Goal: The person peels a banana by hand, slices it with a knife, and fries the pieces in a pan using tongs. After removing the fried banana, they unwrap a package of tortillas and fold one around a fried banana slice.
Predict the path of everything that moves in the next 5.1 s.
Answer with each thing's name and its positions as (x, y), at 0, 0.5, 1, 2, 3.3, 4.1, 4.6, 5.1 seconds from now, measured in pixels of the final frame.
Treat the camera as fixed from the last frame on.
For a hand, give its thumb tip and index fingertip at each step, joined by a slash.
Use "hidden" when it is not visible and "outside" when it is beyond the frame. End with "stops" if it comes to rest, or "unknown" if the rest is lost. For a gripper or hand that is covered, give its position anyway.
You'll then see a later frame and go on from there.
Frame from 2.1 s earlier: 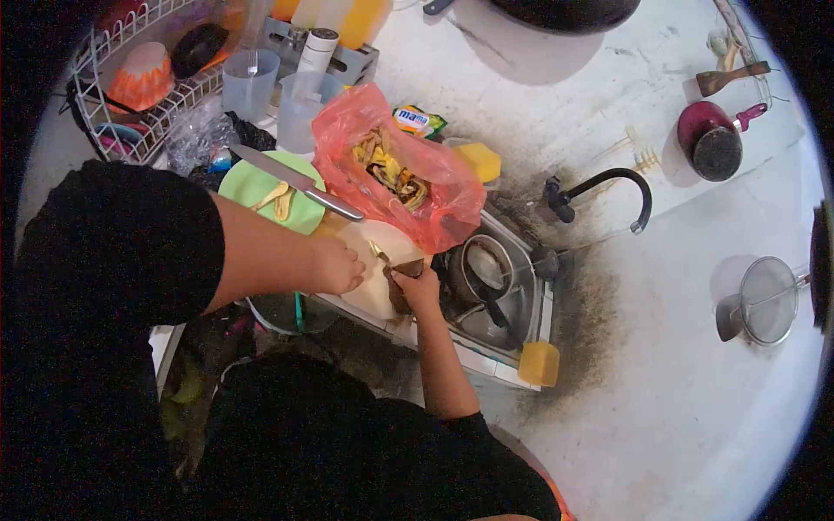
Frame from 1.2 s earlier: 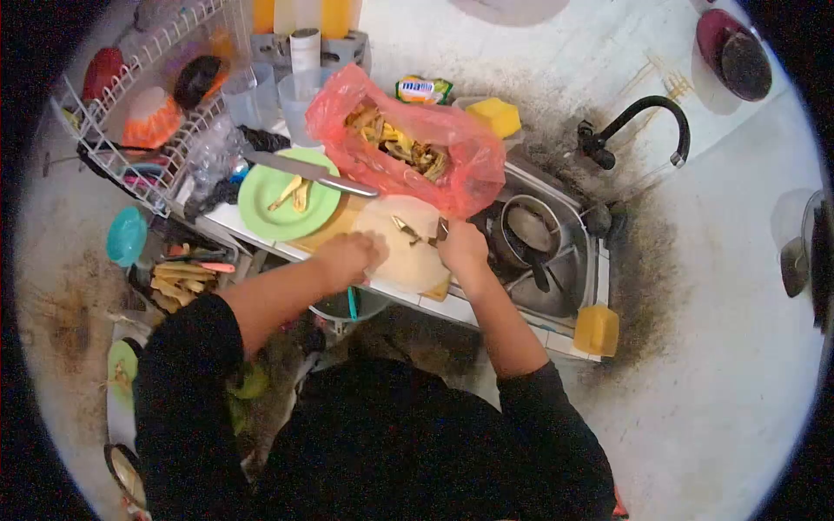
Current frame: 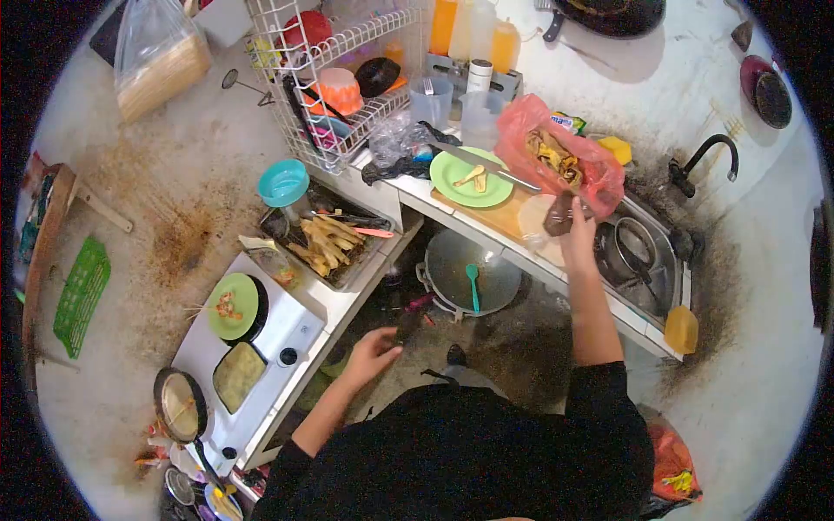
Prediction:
brown plastic packet: (559, 214) (432, 167) (446, 126) hidden hidden hidden hidden hidden
black metal tongs: (357, 220) (357, 220) (353, 220) (345, 218) (221, 354) (186, 393) (192, 399) (195, 399)
left hand: (400, 352)/(394, 331) (444, 185)/(428, 164) (451, 130)/(435, 109) (296, 394)/(283, 387) (254, 468)/(247, 463) outside/(256, 519) (227, 480)/(214, 469) (248, 497)/(247, 489)
right hand: (572, 203)/(577, 196) (435, 159)/(434, 155) (459, 123)/(458, 121) (351, 229)/(358, 214) (229, 376)/(209, 351) (188, 410)/(180, 396) (197, 412)/(188, 400) (199, 415)/(192, 402)

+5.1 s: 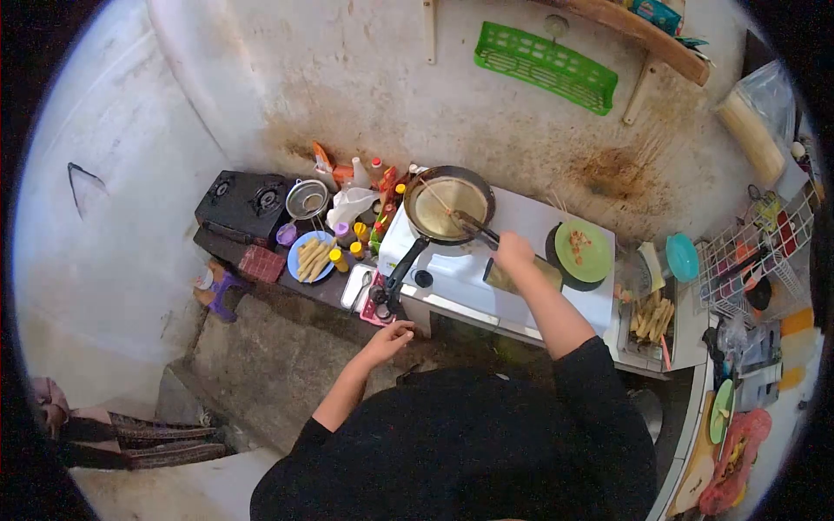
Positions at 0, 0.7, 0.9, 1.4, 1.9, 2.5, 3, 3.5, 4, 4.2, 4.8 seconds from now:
black metal tongs: (478, 231) (479, 219) (478, 211) (481, 239) (497, 253) (504, 259) (503, 260) (487, 256) (623, 273) (673, 340) (672, 352)
wooden skewer with fried pieces: (452, 215) (460, 201) (459, 185) (458, 202) (475, 213) (480, 217) (473, 223) (453, 228) (620, 211) (679, 292) (671, 325)
left hand: (412, 333)/(413, 324) (387, 337)/(388, 327) (395, 333)/(397, 325) (397, 344)/(399, 334) (409, 339)/(411, 331) (423, 334)/(425, 326) (416, 337)/(420, 330) (428, 338)/(432, 331) (488, 345)/(490, 338) (531, 365)/(533, 358) (647, 410)/(644, 404)
right hand: (493, 254)/(503, 242) (490, 249)/(502, 234) (487, 250)/(502, 233) (488, 277)/(501, 260) (503, 288)/(518, 273) (513, 292)/(527, 275) (515, 293)/(526, 275) (511, 289)/(517, 269) (618, 319)/(637, 309) (662, 377)/(678, 373) (675, 383)/(680, 379)

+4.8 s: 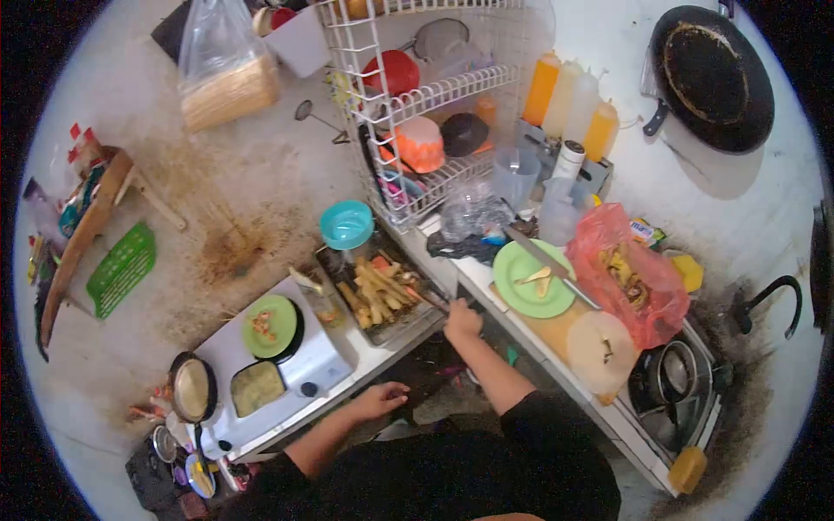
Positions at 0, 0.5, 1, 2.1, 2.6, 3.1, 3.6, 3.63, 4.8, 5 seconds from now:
black metal tongs: (427, 293) (445, 299) (491, 254) (491, 218) (491, 219) (491, 227) stops
left hand: (405, 399)/(406, 391) (492, 277)/(502, 273) (537, 244)/(545, 243) (497, 246)/(499, 221) (520, 263)/(522, 240) (574, 372)/(589, 365) (589, 362)/(596, 357) (588, 362)/(595, 357) (579, 365)/(585, 359) (583, 356)/(585, 352)
right hand: (450, 318)/(455, 307) (455, 318)/(465, 296) (500, 253)/(517, 231) (516, 271)/(533, 247) (595, 367)/(613, 350) (596, 391)/(601, 381) (608, 379)/(612, 374) (607, 380)/(611, 374) (601, 382)/(607, 375) (606, 376)/(609, 373)

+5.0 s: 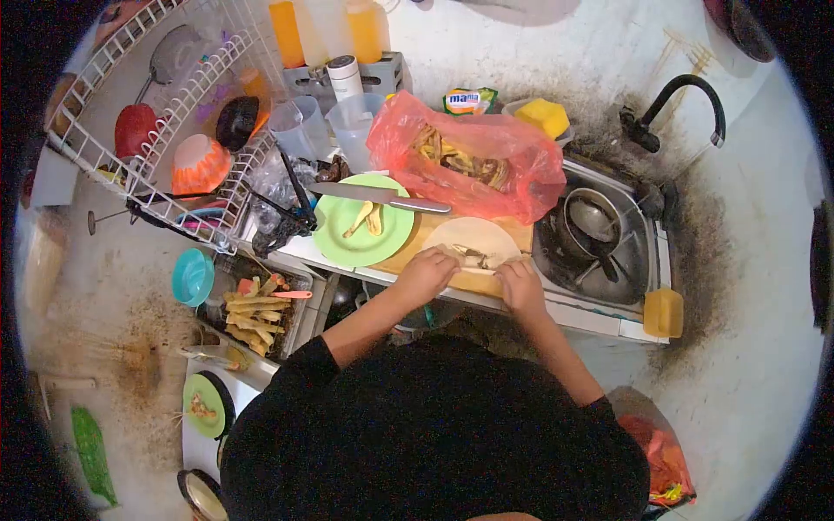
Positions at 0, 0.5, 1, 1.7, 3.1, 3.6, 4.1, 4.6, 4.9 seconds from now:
thin round tortilla: (472, 246) (474, 244) (473, 243) (478, 242) (478, 242) (411, 272) (259, 486) (246, 514) (207, 517)
left hand: (455, 273)/(454, 268) (458, 254)/(456, 246) (453, 260)/(454, 251) (459, 255)/(468, 241) (469, 253)/(470, 238) (434, 297)/(427, 286) (273, 491)/(271, 483) outside outside
right hand: (498, 278)/(500, 272) (499, 262)/(502, 253) (496, 262)/(497, 258) (496, 262)/(489, 248) (485, 253)/(486, 236) (442, 294)/(438, 276) (283, 494)/(273, 488) (244, 516)/(243, 513) (207, 509)/(205, 509)

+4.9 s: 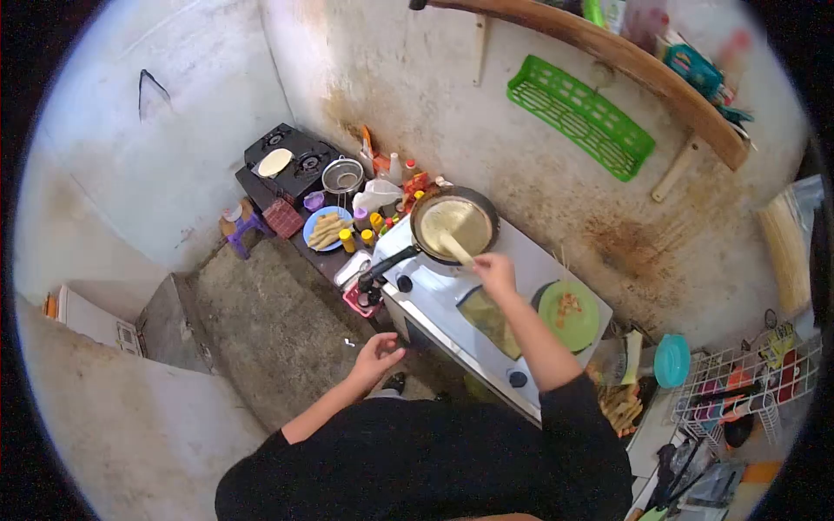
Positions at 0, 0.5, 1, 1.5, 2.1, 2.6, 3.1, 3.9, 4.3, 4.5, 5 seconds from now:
thin round tortilla: (459, 251) (444, 231) (451, 237) stops
left hand: (402, 352)/(396, 337) (304, 345)/(298, 338) (310, 356)/(308, 353) (445, 427)/(441, 421) (493, 450)/(488, 443) (532, 417)/(528, 416) (543, 421)/(539, 418) outside outside outside outside
right hand: (475, 269)/(474, 262) (460, 229)/(458, 231) (668, 333)/(680, 325) outside (578, 504)/(580, 499) (623, 435)/(630, 438) (624, 463)/(628, 461) outside outside outside outside

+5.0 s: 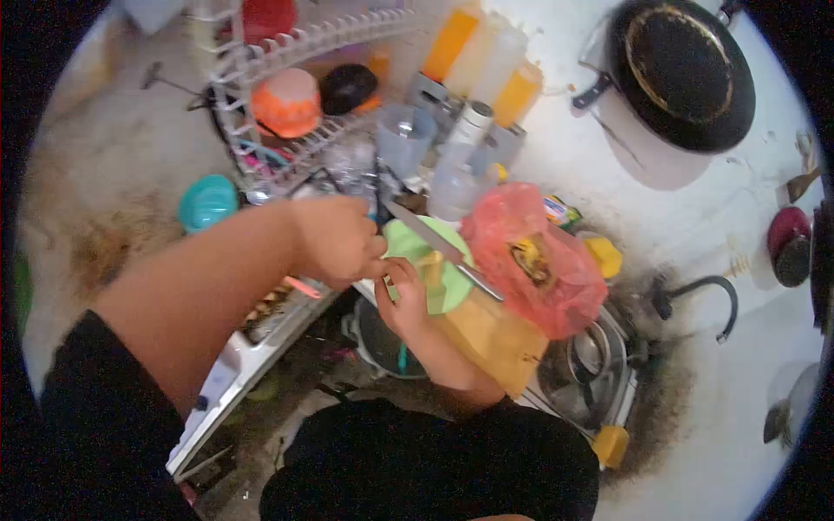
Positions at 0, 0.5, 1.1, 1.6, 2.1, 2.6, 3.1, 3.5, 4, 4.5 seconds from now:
left hand: (354, 276)/(358, 262) outside/(150, 505) unknown
right hand: (379, 277)/(378, 268) outside unknown

